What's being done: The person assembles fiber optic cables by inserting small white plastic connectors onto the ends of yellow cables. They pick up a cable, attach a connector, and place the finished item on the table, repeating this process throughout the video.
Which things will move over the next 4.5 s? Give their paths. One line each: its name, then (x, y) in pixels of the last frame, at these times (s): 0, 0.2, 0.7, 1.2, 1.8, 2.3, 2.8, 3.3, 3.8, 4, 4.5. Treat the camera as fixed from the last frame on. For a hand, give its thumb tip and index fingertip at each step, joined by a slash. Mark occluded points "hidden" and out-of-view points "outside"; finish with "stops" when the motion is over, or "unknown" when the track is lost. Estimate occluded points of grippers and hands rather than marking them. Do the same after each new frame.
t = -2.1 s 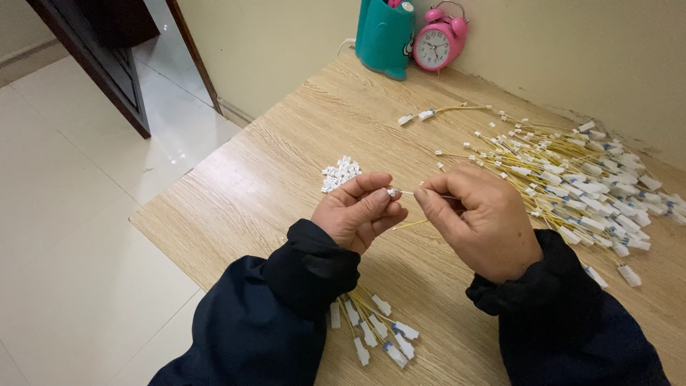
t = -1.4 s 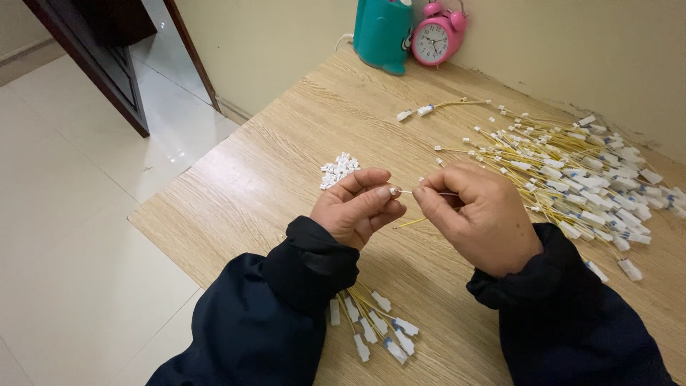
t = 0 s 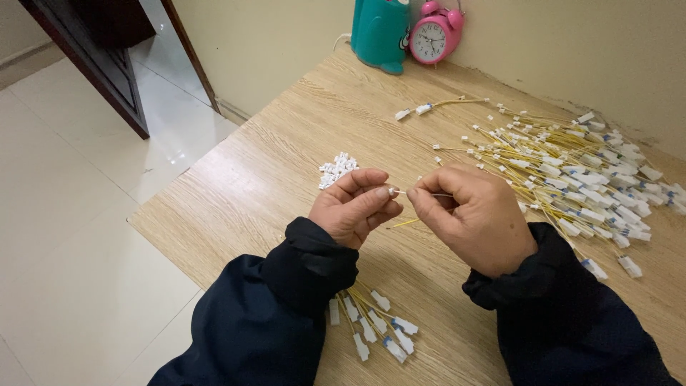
yellow cable with white and blue plug: (437, 197) (434, 197) (430, 198) (423, 193) (429, 190) (433, 192) (433, 194) (429, 197) (434, 192) (444, 198) (456, 216)
small white plastic connector: (392, 191) (394, 193) (391, 195) (380, 181) (385, 186) (388, 190) (390, 193) (388, 192) (385, 187) (404, 202) (408, 214)
yellow cable with white and blue plug: (359, 284) (359, 284) (359, 284) (359, 284) (359, 284) (359, 284) (359, 284) (359, 284) (359, 284) (359, 284) (349, 303)
left hand: (385, 193)/(383, 178) (388, 193)/(384, 179) (388, 197)/(384, 182) (374, 184)/(374, 171) (381, 190)/(377, 173) (381, 194)/(380, 178) (384, 196)/(382, 179) (383, 191)/(378, 180) (380, 189)/(375, 174) (341, 185)/(331, 161) (352, 284)/(343, 269)
right hand: (415, 190)/(417, 198) (411, 192)/(409, 200) (403, 193)/(403, 199) (407, 218)/(397, 218) (406, 190)/(417, 205) (410, 187)/(423, 207) (408, 193)/(420, 207) (398, 195)/(407, 207) (407, 181)/(414, 180) (421, 191)/(423, 181) (369, 297)/(385, 284)

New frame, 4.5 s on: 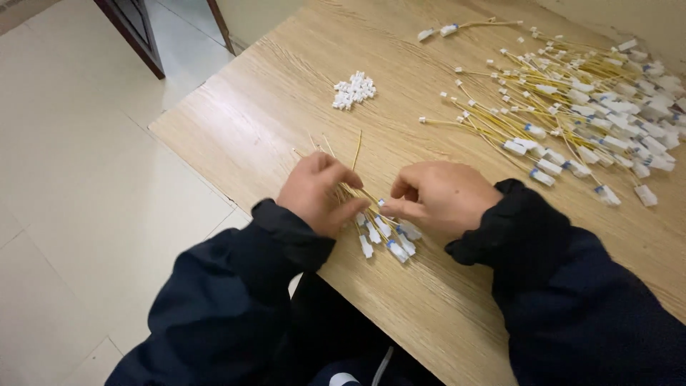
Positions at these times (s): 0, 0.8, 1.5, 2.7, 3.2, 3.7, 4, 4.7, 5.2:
yellow cable with white and blue plug: (361, 190) (389, 137) (406, 141) (427, 97) (430, 95) (449, 102) (450, 101) (448, 106) (451, 108)
small white plastic connector: hidden hidden hidden hidden (361, 101) (391, 121) (391, 123) (393, 129) (397, 136)
left hand: (365, 199)/(356, 183) (359, 156)/(363, 147) (368, 149)/(363, 153) (350, 111)/(353, 104) (361, 105)/(361, 99) (387, 121)/(390, 110) (384, 122)/(391, 114) (389, 128)/(393, 120) (390, 137)/(393, 122)
right hand: (380, 207)/(396, 200) (434, 142)/(438, 131) (465, 146)/(470, 116) (412, 127)/(408, 127) (411, 125)/(408, 122) (423, 123)/(420, 127) (422, 121)/(416, 128) (422, 129)/(420, 134) (421, 132)/(422, 137)

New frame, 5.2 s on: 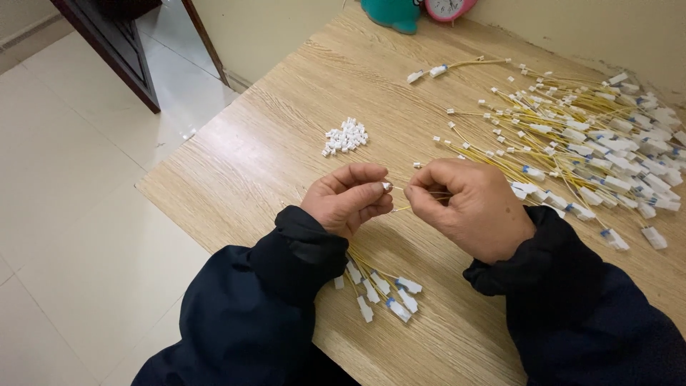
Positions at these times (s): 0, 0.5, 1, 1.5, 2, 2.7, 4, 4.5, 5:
yellow cable with white and blue plug: (437, 194) (435, 195) (431, 196) (421, 190) (425, 188) stops
left hand: (380, 188)/(382, 173) (379, 194)/(379, 174) (380, 195)/(376, 173) (370, 189)/(365, 170) (373, 188)/(368, 171) (374, 190)/(370, 173) stops
right hand: (411, 189)/(412, 195) (407, 189)/(406, 195) (402, 191)/(397, 194) (396, 202)/(396, 203) (399, 195)/(403, 191) (399, 190)/(406, 190) stops

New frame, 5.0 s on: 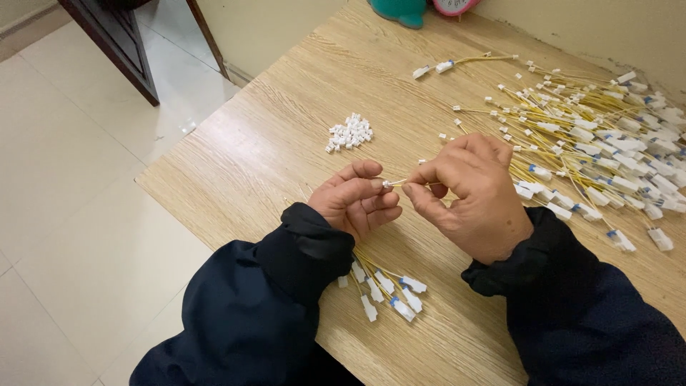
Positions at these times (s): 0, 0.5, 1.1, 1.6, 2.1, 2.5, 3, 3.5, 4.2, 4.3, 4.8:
yellow cable with white and blue plug: (431, 186) (432, 186) (432, 187) (428, 188) (432, 189) (445, 230) (453, 231) (463, 218) hidden hidden hidden
small white plastic connector: (387, 184) (387, 184) (389, 186) (389, 184) (387, 183) (392, 212) (401, 217) (409, 207) hidden hidden hidden
yellow cable with white and blue plug: (370, 264) (370, 264) (370, 264) (370, 264) (370, 264) (370, 264) (370, 264) (370, 264) (368, 254) (371, 259) (384, 240)
left hand: (378, 187)/(376, 171) (379, 186)/(376, 170) (381, 189)/(378, 172) (382, 185)/(377, 171) (381, 185)/(377, 165) (386, 213)/(382, 188) (393, 212)/(385, 183) (394, 220)/(382, 177) (380, 276)/(369, 267) (379, 276)/(369, 267) (379, 267)/(369, 258)
right hand: (406, 184)/(412, 188) (406, 187)/(412, 187) (407, 187)/(417, 190) (399, 186)/(407, 195) (404, 189)/(409, 192) (415, 225)/(412, 231) (415, 230)/(414, 228) (426, 219)/(423, 213) (404, 275)/(406, 265) (405, 275)/(408, 264) (443, 255)/(437, 249)

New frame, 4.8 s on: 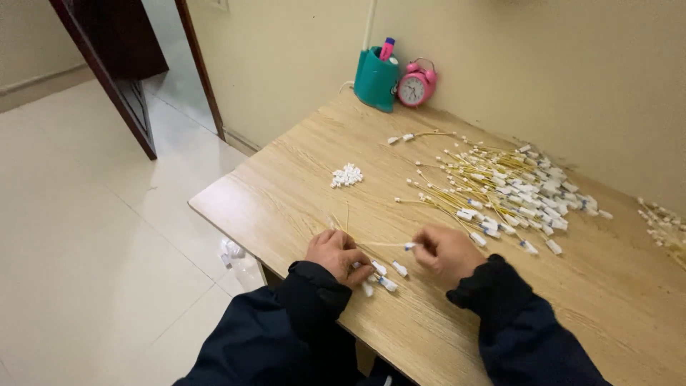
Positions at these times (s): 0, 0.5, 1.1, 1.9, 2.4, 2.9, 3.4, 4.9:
yellow cable with white and blue plug: (377, 244) (377, 190) (363, 187) (387, 207) (414, 203) (423, 184) (417, 186) (413, 186)
small white plastic connector: hidden hidden hidden hidden hidden (369, 174) (374, 186) (378, 193)
left hand: (372, 269)/(364, 264) (344, 223)/(341, 205) (354, 190)/(352, 189) (366, 213)/(365, 210) (365, 181)/(366, 174) (367, 175)/(367, 171) (374, 186)/(372, 177) (374, 192)/(377, 186)
right hand: (417, 253)/(413, 250) (419, 198)/(419, 195) (393, 186)/(392, 178) (376, 206)/(375, 208) (396, 203)/(398, 206) (405, 184)/(405, 185) (401, 184)/(400, 190) (396, 183)/(396, 189)

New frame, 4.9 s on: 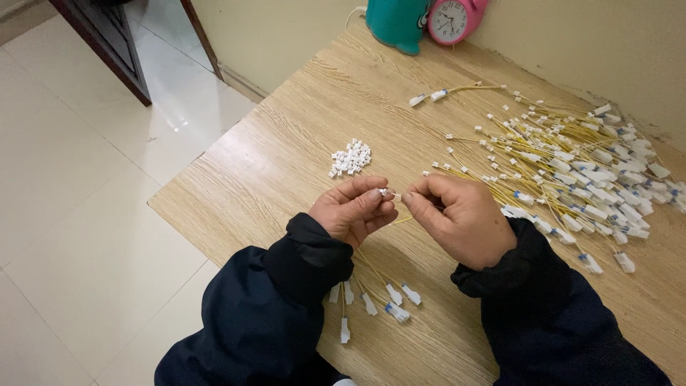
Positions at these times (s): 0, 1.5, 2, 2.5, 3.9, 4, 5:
yellow cable with white and blue plug: (433, 203) (418, 196) (424, 196) (425, 196) (421, 194) (459, 186) hidden
small white plastic connector: (384, 193) (375, 185) (382, 191) (383, 192) (384, 190) (421, 181) (424, 177)
yellow cable with white and blue plug: (373, 269) (373, 269) (373, 269) (373, 269) (373, 269) (373, 269) (413, 230)
left hand: (378, 193)/(383, 182) (369, 187)/(369, 171) (376, 192)/(374, 173) (376, 193)/(375, 174) (379, 191)/(376, 173) (358, 186)/(352, 167) (364, 273)/(363, 260)
right hand: (408, 194)/(408, 202) (390, 207)/(384, 210) (400, 190)/(407, 198) (403, 190)/(409, 200) (396, 191)/(403, 194) (432, 186)/(440, 183) (440, 245)/(446, 235)

